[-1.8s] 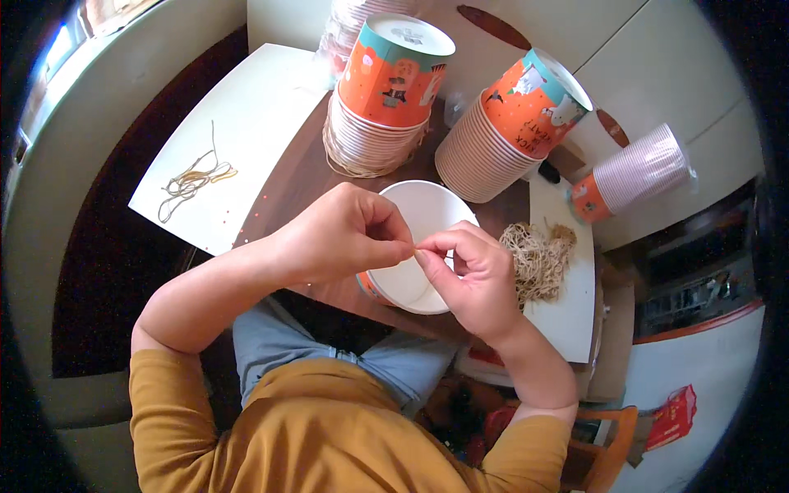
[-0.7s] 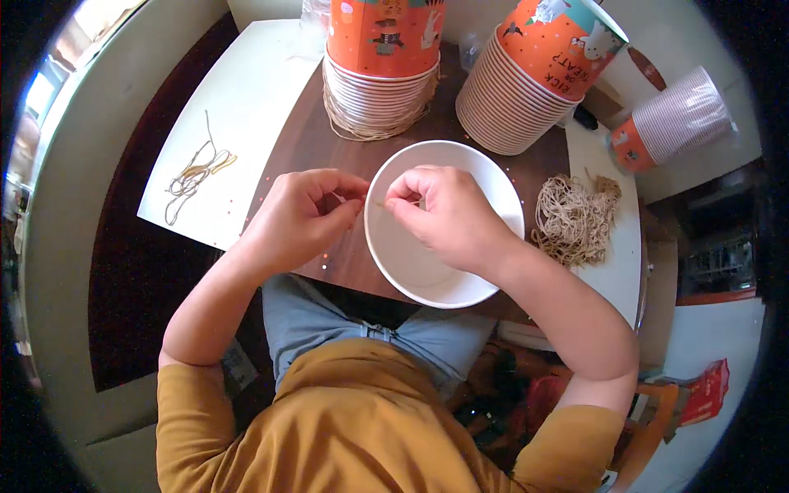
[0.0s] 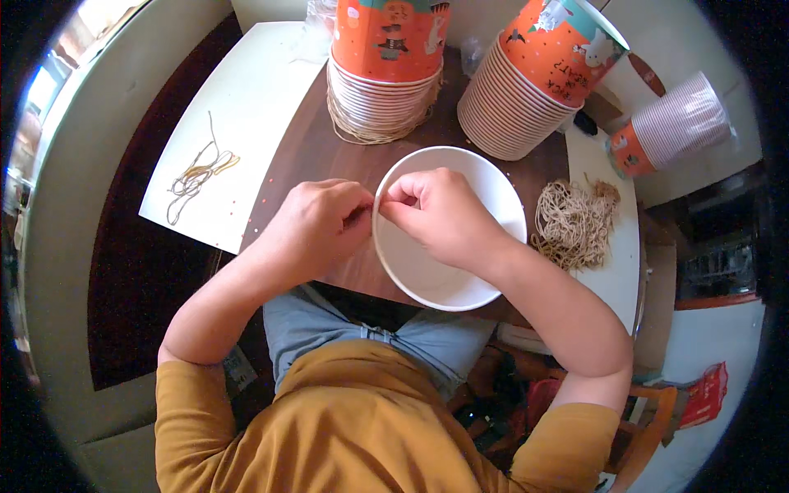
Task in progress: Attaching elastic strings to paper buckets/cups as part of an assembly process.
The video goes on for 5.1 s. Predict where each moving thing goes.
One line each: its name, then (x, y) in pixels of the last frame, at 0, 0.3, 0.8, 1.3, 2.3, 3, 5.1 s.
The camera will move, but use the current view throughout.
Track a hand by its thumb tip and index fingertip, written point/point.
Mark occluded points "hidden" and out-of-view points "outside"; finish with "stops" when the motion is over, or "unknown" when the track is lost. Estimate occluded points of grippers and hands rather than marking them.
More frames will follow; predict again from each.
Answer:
orange paper bucket with white interior: (446, 229) (434, 213) (411, 190) (432, 205) (397, 195) (395, 192) (346, 175)
beige elastic string: (375, 207) (414, 267) (406, 264) (435, 305) (375, 293) (365, 286) (370, 258)
left hand: (368, 217)/(364, 210) (358, 259)/(355, 255) (380, 264)/(391, 272) (393, 297)/(409, 284) (361, 280)/(354, 271) (360, 277)/(354, 270) (346, 279)/(348, 272)
right hand: (386, 205)/(387, 209) (416, 322)/(435, 227) (431, 258)/(444, 234) (383, 341)/(383, 339) (402, 293)/(410, 272) (378, 275)/(383, 269) (392, 250)/(402, 234)

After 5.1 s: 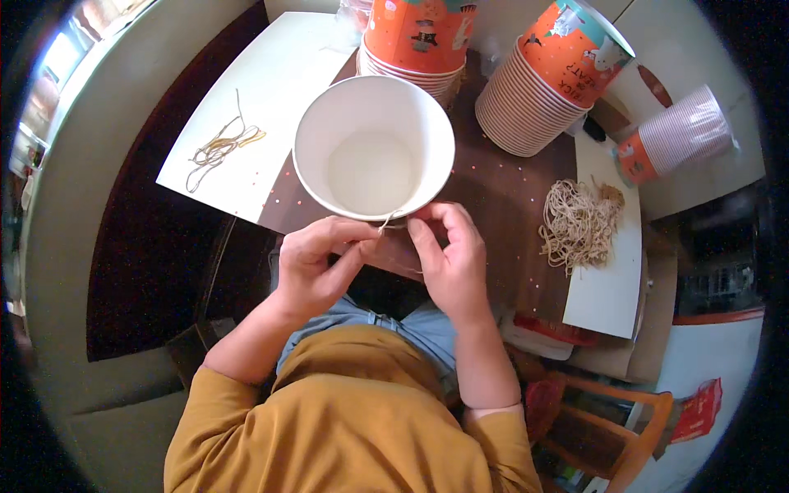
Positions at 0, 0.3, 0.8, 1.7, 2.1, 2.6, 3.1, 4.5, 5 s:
orange paper bucket with white interior: (374, 150) (383, 136) (373, 174) (460, 196) (434, 202) (434, 202) (434, 202) (417, 208) (418, 213)
beige elastic string: (392, 228) (360, 241) (363, 283) (454, 325) (486, 178) (454, 196) (429, 185) (484, 228) (486, 226)
left hand: (368, 246)/(371, 239) (337, 232)/(368, 234) (347, 313)/(337, 327) (376, 389)/(382, 379) (461, 173)/(428, 194) (424, 179)/(402, 209) (424, 186)/(408, 212) (382, 141)/(400, 131) (386, 145)/(404, 137)
right hand: (413, 223)/(423, 209) (401, 232)/(392, 203) (359, 263)/(356, 249) (477, 282)/(474, 267) (499, 179)/(481, 193) (462, 193)/(492, 112) (444, 189)/(437, 187) (469, 165)/(469, 162) (479, 173)/(476, 168)

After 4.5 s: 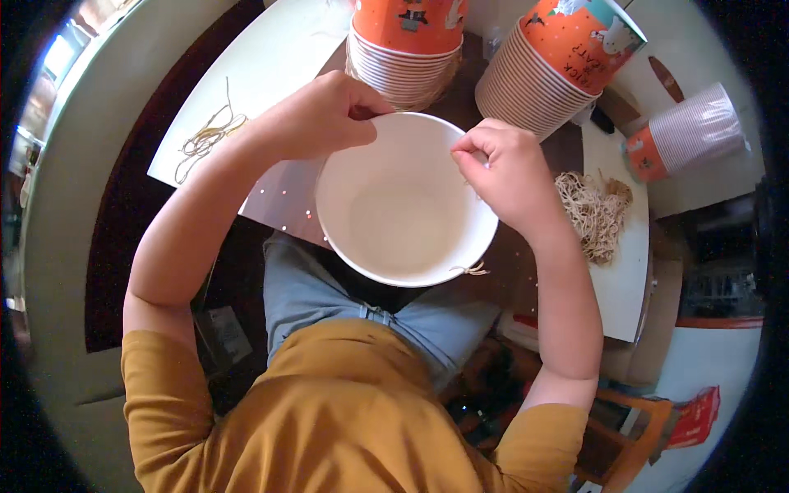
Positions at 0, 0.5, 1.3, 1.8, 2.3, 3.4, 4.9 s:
orange paper bucket with white interior: (406, 200) (406, 205) (407, 203) (453, 228) (453, 227) (466, 208) (458, 234)
beige elastic string: (478, 222) (479, 220) (476, 218) (453, 188) (438, 182) (388, 190) (374, 218)
left hand: (367, 128)/(389, 117) (371, 132)/(392, 124) (374, 132)/(382, 118) (373, 179)/(387, 182) (375, 188)/(386, 182) (334, 172)/(344, 184) (384, 233)/(403, 225)
right hand: (462, 154)/(462, 150) (472, 161)/(469, 156) (469, 159)/(466, 151) (422, 192)/(425, 189) (409, 184)/(408, 187) (412, 268)/(417, 250) (384, 224)/(395, 201)

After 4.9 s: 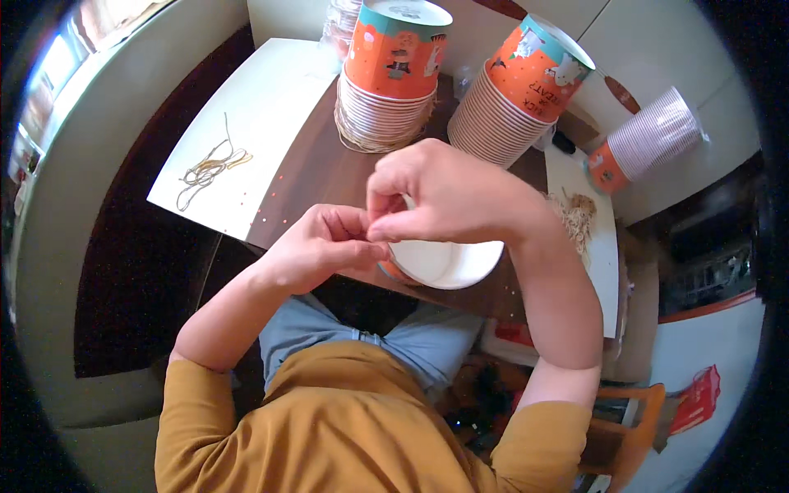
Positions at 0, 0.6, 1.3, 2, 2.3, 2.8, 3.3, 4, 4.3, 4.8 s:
orange paper bucket with white interior: (440, 243) (428, 226) (415, 210) (362, 178) stops
beige elastic string: (374, 234) (367, 235) (367, 255) (333, 211) (342, 211) stops
left hand: (382, 246)/(396, 240) (359, 255)/(370, 255) (361, 263)/(357, 259) (332, 254)/(328, 249) (336, 254)/(335, 246) (350, 266)/(347, 250) (332, 250)/(333, 245) (340, 253)/(339, 246) (352, 256)/(351, 244) (342, 254)/(341, 246)
right hand: (383, 237)/(390, 220) (385, 251)/(376, 232) (383, 280)/(385, 269) (369, 248)/(351, 237) (369, 252)/(354, 243) (370, 251)/(354, 242) (385, 244)/(372, 243) (365, 268)/(363, 261) (368, 269)/(362, 261) (384, 265)/(378, 253)

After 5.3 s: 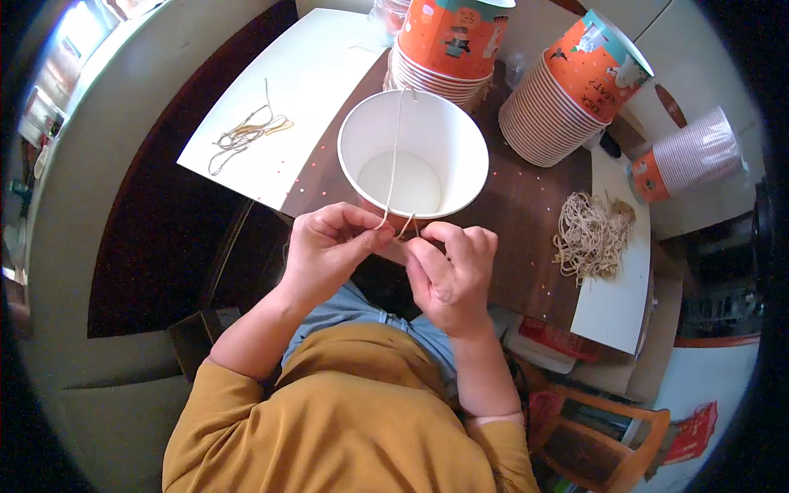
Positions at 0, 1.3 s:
orange paper bucket with white interior: (412, 157) (450, 182)
beige elastic string: (391, 191) (397, 176)
left hand: (383, 233)/(382, 225) (336, 182)/(330, 201)
right hand: (414, 253)/(414, 245) (420, 245)/(431, 219)

